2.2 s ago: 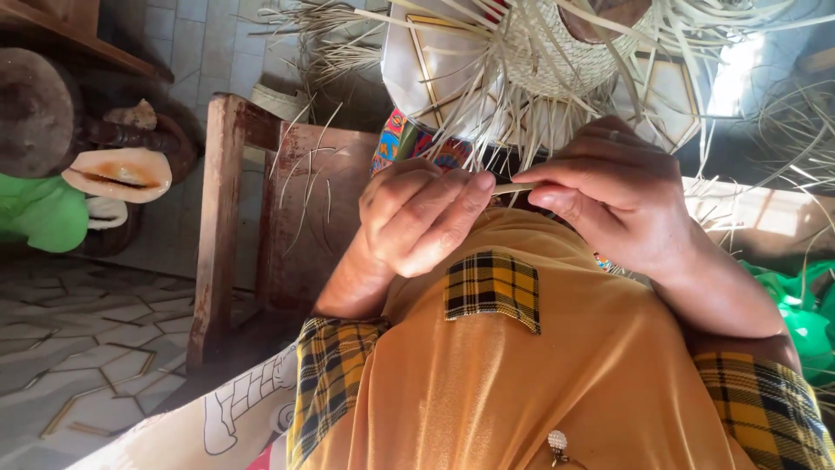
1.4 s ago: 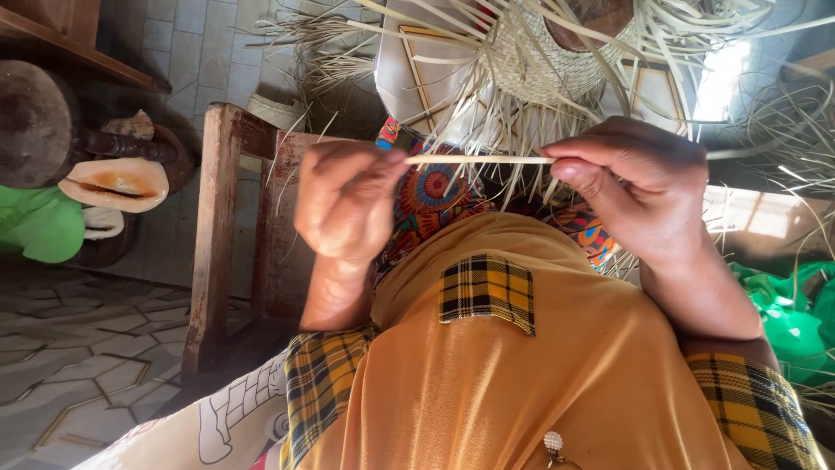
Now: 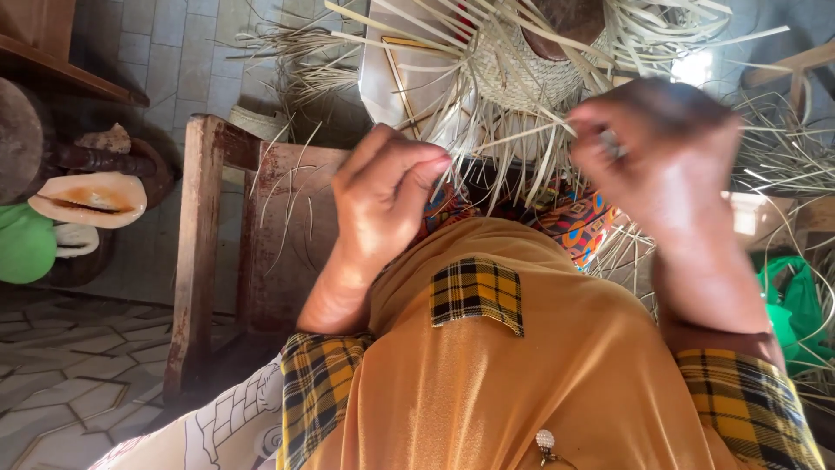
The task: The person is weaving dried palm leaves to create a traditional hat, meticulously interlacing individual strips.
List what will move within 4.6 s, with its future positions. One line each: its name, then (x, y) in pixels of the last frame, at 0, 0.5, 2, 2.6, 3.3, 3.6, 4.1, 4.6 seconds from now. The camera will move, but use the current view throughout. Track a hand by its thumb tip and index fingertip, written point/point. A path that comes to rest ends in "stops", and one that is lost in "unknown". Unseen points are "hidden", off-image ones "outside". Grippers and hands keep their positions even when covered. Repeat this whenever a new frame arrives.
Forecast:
dried palm leaf strip: (502, 138) (476, 147) (527, 190) (532, 193) (539, 189) (569, 202) (559, 185) (575, 195)
left hand: (443, 155)/(440, 154) (457, 152)/(455, 146) (524, 183)/(510, 196) (531, 187)/(517, 202) (544, 185)/(528, 199) (574, 197)/(564, 197) (569, 183)/(558, 201) (570, 196)/(556, 209)
right hand: (598, 102)/(574, 114) (804, 37)/(758, 61) (531, 185)/(530, 182) (534, 185)/(537, 185) (542, 185)/(555, 184) (565, 195)/(571, 193) (554, 189)/(563, 188) (572, 215)/(570, 189)

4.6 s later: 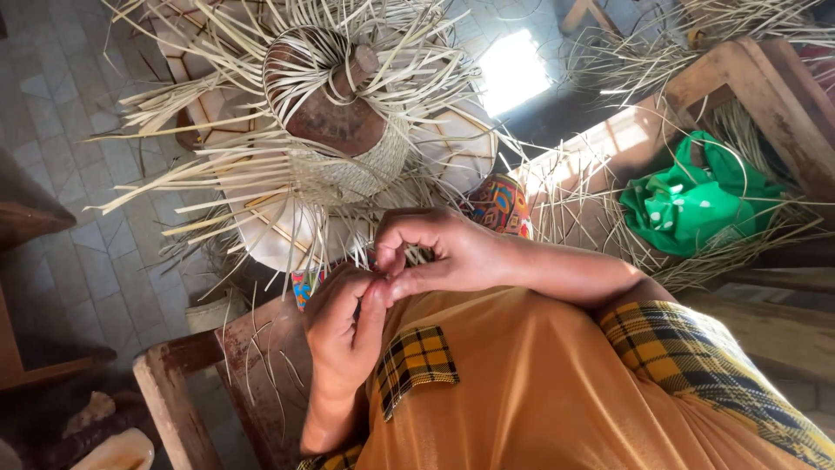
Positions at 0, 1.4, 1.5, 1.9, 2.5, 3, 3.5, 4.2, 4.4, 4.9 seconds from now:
dried palm leaf strip: (388, 277) (377, 428) (379, 427) (387, 428) (433, 404) (464, 366) (491, 279) (444, 196) (457, 222) (451, 234)
left hand: (377, 285)/(385, 293) outside outside outside/(430, 460) (440, 426)/(445, 406) (442, 357)/(435, 351) (447, 285)/(433, 290) (430, 213)/(441, 211) (450, 232)/(459, 226) (439, 263)/(451, 267)
right hand: (393, 294)/(387, 271) outside outside outside (440, 442)/(437, 432) (459, 360)/(443, 350) (467, 210)/(470, 203) (488, 245)/(487, 249) (488, 230)/(472, 221) (485, 138)/(479, 123)

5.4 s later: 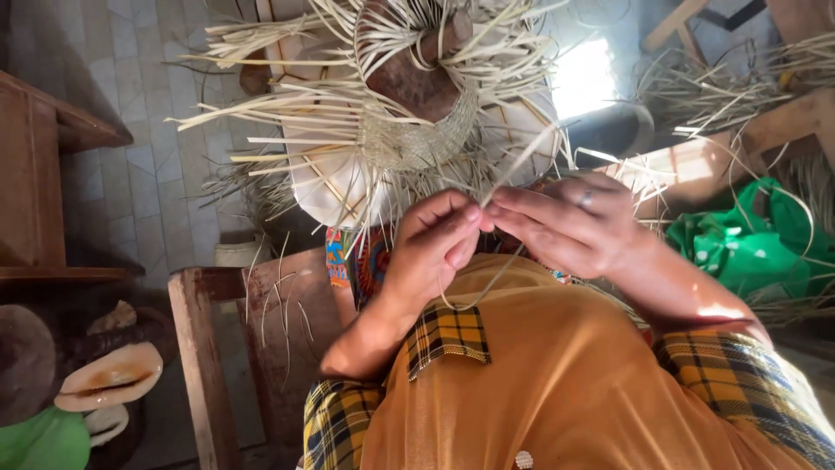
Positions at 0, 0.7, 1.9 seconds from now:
dried palm leaf strip: (488, 198) (487, 218) (472, 183)
left hand: (478, 209)/(490, 220) (479, 232)/(490, 233) (452, 214)/(470, 215)
right hand: (520, 220)/(498, 219) (510, 188)/(503, 187) (595, 114)/(583, 98)

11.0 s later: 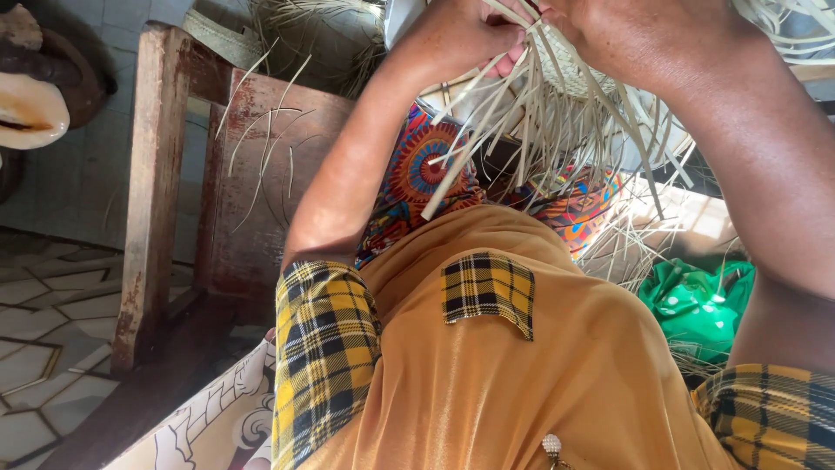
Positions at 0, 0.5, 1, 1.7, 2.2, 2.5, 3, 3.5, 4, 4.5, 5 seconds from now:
partly woven palm hat: (568, 68) (570, 65) (566, 64) (592, 60) (605, 31) (609, 23) (620, 18) (621, 19) (619, 28) (610, 32) (626, 20)
left hand: (512, 37)/(517, 52) (518, 34)/(536, 27) (524, 28)/(536, 21) (536, 32)/(535, 22) (537, 30)/(529, 24) (538, 30)/(527, 31) outside outside outside outside outside

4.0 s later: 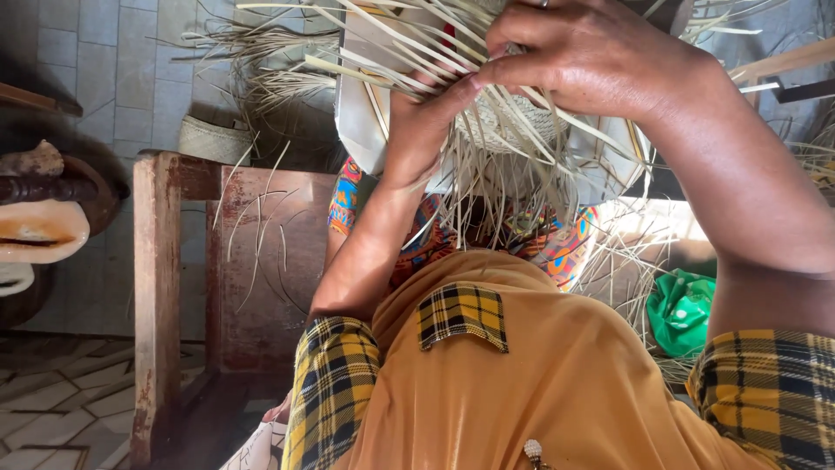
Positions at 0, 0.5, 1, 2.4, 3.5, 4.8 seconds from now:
partly woven palm hat: (511, 117) (508, 118) (512, 113) (525, 112) (530, 109) (537, 116)
left hand: (482, 82)/(478, 62) (480, 84)/(471, 73) (484, 73)/(484, 63) (496, 60)/(495, 54) (504, 42)/(501, 40) (513, 36)/(518, 24)
right hand: (527, 62)/(478, 76) (503, 62)/(474, 63) (504, 74)/(483, 76) (502, 46)/(494, 33) (508, 30)/(499, 4) (547, 29)/(544, 28)

